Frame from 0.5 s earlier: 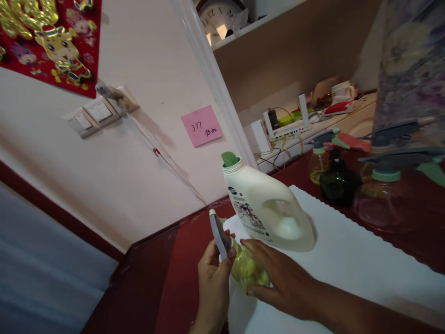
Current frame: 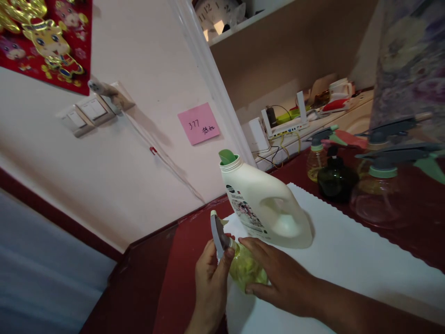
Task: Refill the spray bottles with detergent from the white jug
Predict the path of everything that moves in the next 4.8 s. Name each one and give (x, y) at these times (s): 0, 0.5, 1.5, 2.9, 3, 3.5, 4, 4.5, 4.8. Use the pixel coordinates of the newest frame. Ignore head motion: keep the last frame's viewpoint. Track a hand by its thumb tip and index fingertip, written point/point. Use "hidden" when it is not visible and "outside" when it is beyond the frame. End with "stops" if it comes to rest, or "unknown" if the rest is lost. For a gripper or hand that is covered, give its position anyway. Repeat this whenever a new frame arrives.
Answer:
round yellow translucent bottle: (247, 264) (247, 267) (245, 276) (241, 280) stops
gray trigger spray head with tube: (220, 234) (224, 237) (233, 243) (230, 244) (229, 244) (227, 243) (224, 244) stops
right hand: (252, 289)/(238, 242) (251, 272)/(243, 235) (239, 247)/(238, 246) (232, 249)/(234, 253) (233, 250)/(233, 253) (232, 250)/(232, 250) (231, 250)/(230, 248) stops

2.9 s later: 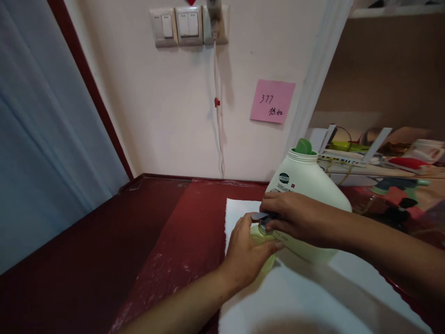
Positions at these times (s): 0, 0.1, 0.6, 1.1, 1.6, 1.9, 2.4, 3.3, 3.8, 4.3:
gray trigger spray head with tube: (261, 218) (261, 217) (259, 216) (259, 215) (257, 213) stops
left hand: (281, 242)/(267, 221) (279, 235)/(265, 222) (273, 230)/(273, 224) (280, 230)/(270, 222) (284, 231)/(268, 218) (277, 232)/(267, 230) (281, 232)/(270, 221) (276, 232)/(271, 225) (277, 228)/(269, 220) (275, 227)/(268, 229)
right hand: (267, 223)/(268, 227) (268, 224)/(267, 226) (267, 224)/(266, 223) (267, 223)/(265, 221) (267, 222)/(262, 218) (267, 221)/(263, 219) (266, 222)/(262, 219) (264, 221)/(261, 217) (265, 222)/(261, 217) (263, 223)/(258, 214)

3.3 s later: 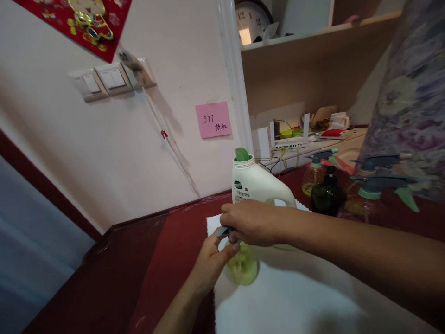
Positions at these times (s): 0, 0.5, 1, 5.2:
round yellow translucent bottle: (242, 264) (242, 265) (241, 262) (399, 212)
gray trigger spray head with tube: (223, 231) (224, 231) (224, 233) (432, 169)
right hand: (231, 237)/(229, 233) (233, 237)/(230, 233) (230, 240)/(226, 232) (417, 222)/(400, 202)

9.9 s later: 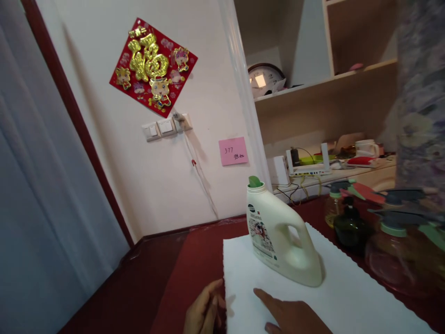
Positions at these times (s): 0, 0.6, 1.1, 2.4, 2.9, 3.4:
right hand: (276, 324)/(253, 291) (279, 327)/(257, 305) outside/(265, 326) (282, 291)/(287, 304) (284, 312)/(277, 312) (293, 272)/(285, 263)

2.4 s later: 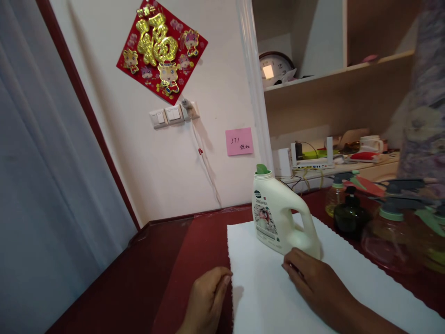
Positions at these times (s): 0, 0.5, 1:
left hand: (227, 276)/(231, 285) (234, 289)/(245, 283) (236, 296)/(244, 300)
right hand: (284, 265)/(288, 276) (285, 282)/(278, 283) (297, 246)/(290, 239)

